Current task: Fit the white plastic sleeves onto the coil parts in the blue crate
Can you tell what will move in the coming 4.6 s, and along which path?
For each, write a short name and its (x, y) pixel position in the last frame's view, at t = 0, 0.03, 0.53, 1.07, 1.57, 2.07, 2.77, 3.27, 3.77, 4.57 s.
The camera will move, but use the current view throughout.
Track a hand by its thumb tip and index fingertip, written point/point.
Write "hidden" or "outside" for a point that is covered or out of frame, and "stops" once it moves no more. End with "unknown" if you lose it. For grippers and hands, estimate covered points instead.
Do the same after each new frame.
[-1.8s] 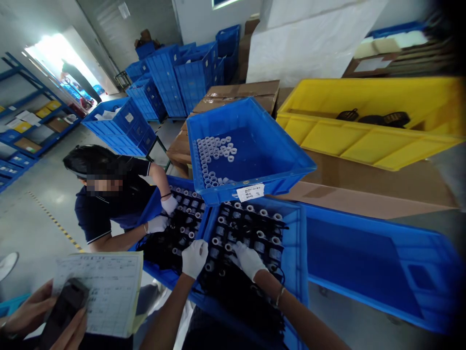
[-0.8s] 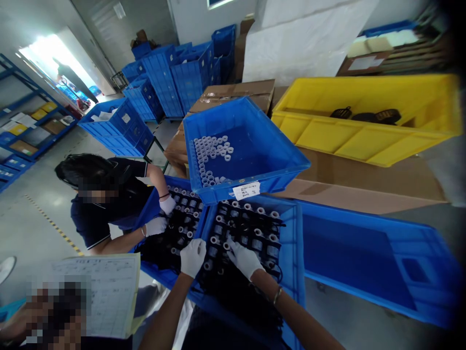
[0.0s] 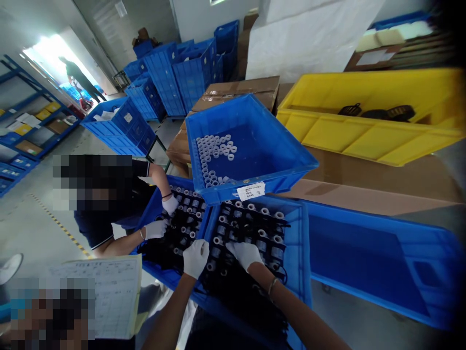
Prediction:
white plastic sleeve: hidden hidden hidden hidden (248, 269) (257, 274) hidden hidden (244, 251) (244, 251)
left hand: (204, 243)/(206, 244) (204, 243)/(206, 244) (204, 242)/(205, 243) (203, 242)/(205, 243) (242, 254)/(244, 276) (247, 265)/(253, 273) (249, 289)/(253, 273) stops
right hand: (230, 245)/(231, 246) (230, 245)/(231, 245) (232, 249)/(229, 244) (237, 248)/(237, 248) (252, 277)/(249, 270) (264, 272)/(257, 271) (246, 252)/(240, 247) (243, 256)/(244, 250) (247, 258)/(247, 259) unknown

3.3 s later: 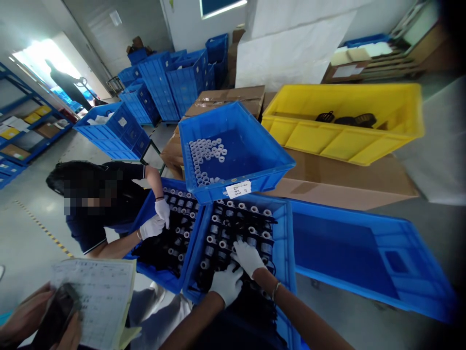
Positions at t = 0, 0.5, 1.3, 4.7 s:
left hand: (241, 282)/(245, 268) (241, 281)/(245, 269) (241, 280)/(244, 268) (257, 280)/(258, 276)

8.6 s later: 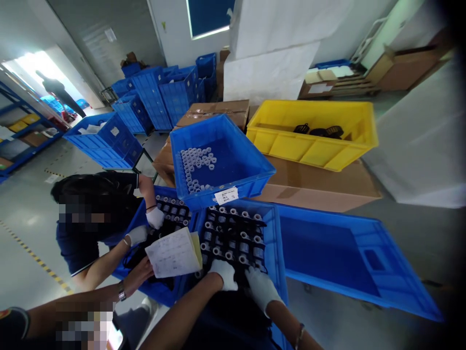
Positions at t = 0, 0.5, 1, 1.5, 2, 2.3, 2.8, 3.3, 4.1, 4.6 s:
white plastic sleeve: hidden hidden (219, 280) (253, 273) (265, 266) (257, 266) (256, 264) (258, 267) hidden hidden
left hand: (177, 267)/(180, 258) (221, 228)/(220, 227) (208, 257)/(222, 265) (228, 278)/(227, 276) (207, 285)/(213, 284) (207, 285)/(212, 289) stops
right hand: (252, 282)/(246, 275) (244, 238)/(245, 232) (221, 284)/(217, 277) (253, 276)/(248, 269) (264, 267)/(261, 262) (262, 265)/(256, 262) (259, 265)/(254, 266) (258, 271)/(260, 265) (257, 268)/(253, 261) (252, 266)/(258, 266)

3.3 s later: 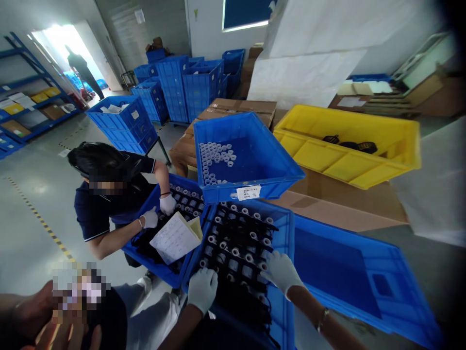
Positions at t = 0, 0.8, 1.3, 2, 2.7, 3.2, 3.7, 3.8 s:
right hand: (263, 269)/(265, 264) (263, 266)/(260, 259) (259, 264)/(264, 265) (258, 261)/(264, 261) (265, 260)/(262, 261) (254, 282)/(248, 277) (273, 266)/(267, 265) (273, 260)/(266, 257)

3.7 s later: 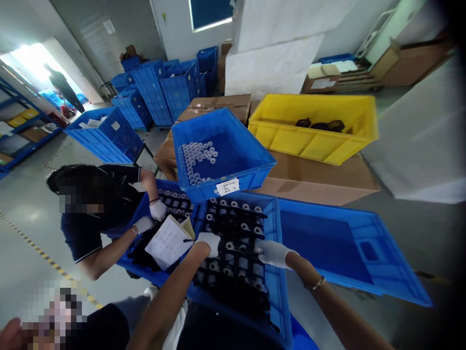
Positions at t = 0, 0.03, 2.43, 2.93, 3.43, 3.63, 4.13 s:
handful of white plastic sleeves: hidden hidden hidden (208, 233) (225, 283) (231, 303) hidden

